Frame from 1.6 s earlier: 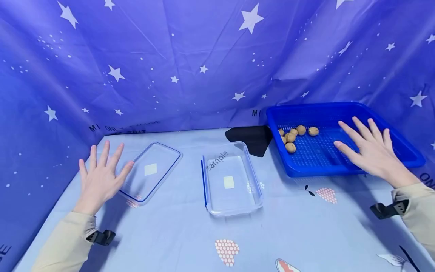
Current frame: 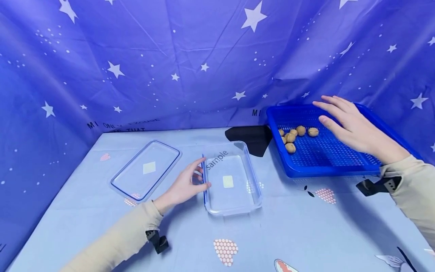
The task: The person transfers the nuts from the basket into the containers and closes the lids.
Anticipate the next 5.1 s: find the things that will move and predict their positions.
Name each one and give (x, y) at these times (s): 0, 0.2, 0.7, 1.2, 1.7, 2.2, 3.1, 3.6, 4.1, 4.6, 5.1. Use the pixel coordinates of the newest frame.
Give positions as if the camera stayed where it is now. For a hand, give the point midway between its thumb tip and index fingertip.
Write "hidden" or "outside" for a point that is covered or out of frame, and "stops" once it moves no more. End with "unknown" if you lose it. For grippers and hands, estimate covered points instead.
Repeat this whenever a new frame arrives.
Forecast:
clear plastic container: (232, 179) (228, 178) (219, 174) (219, 161) stops
walnut: (301, 131) (301, 131) (301, 131) (301, 131) (301, 131) (301, 131) (303, 136) (305, 127) (300, 124) (292, 119) (279, 125)
left hand: (211, 172) (208, 170) (200, 161) (200, 151) (202, 153) stops
right hand: (323, 110) (322, 111) (322, 116) (317, 112) (311, 114) (307, 124) (305, 136) (306, 126) (301, 122) (294, 117) (280, 122)

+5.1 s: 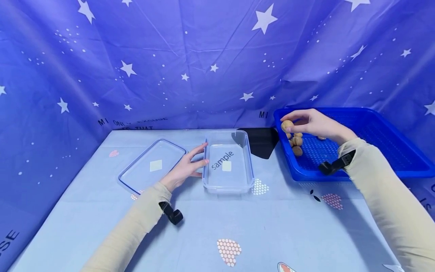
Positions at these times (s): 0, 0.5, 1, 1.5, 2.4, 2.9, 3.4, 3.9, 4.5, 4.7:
walnut: (287, 126) (272, 128) (254, 130) (236, 136) (217, 141) (215, 145) (213, 148) stops
right hand: (288, 124) (271, 126) (254, 128) (236, 136) (217, 140) (217, 142) (220, 140) (222, 137) (232, 136) (236, 139)

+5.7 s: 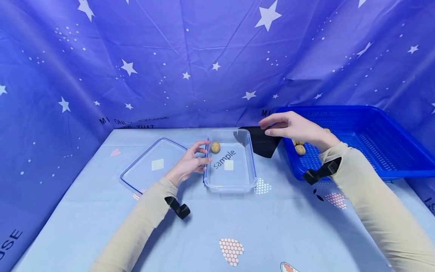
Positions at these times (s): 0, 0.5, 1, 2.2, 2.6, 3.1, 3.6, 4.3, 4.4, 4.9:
walnut: (300, 140) (300, 140) (300, 140) (300, 140) (300, 140) (300, 140) (299, 134) (301, 120) (302, 118) (300, 115)
right hand: (266, 128) (278, 123) (291, 123) (303, 129) (303, 132) (300, 140) (301, 134) (305, 117) (306, 115) (303, 111)

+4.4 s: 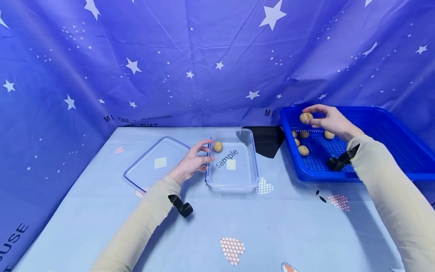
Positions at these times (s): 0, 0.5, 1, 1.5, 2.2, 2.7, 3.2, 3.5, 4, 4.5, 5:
walnut: (306, 118) (303, 115) (296, 113) (282, 116) (255, 128) (239, 124) (229, 127) (224, 132) (220, 141) (237, 172) (237, 172)
right hand: (310, 115) (307, 111) (300, 109) (286, 113) (259, 126) (242, 123) (232, 125) (226, 131) (223, 139) (227, 138) (228, 136)

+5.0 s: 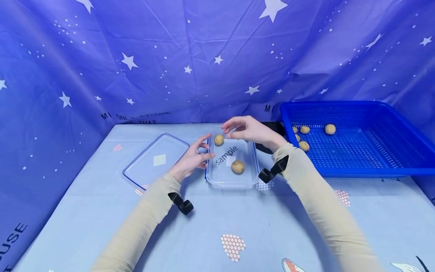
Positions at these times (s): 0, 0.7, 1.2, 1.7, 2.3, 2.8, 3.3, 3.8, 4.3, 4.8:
right hand: (228, 132) (249, 129) (265, 130) (282, 128) (298, 122) (307, 119) (309, 122) (309, 137) (307, 145) (308, 139)

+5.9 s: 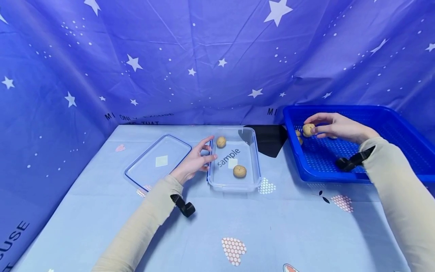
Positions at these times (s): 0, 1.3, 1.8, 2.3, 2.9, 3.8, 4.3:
walnut: (309, 130) (284, 130) (265, 138) (247, 154) (235, 161) stops
right hand: (313, 127) (287, 127) (267, 135) (251, 153) (259, 153) (281, 143) (301, 132)

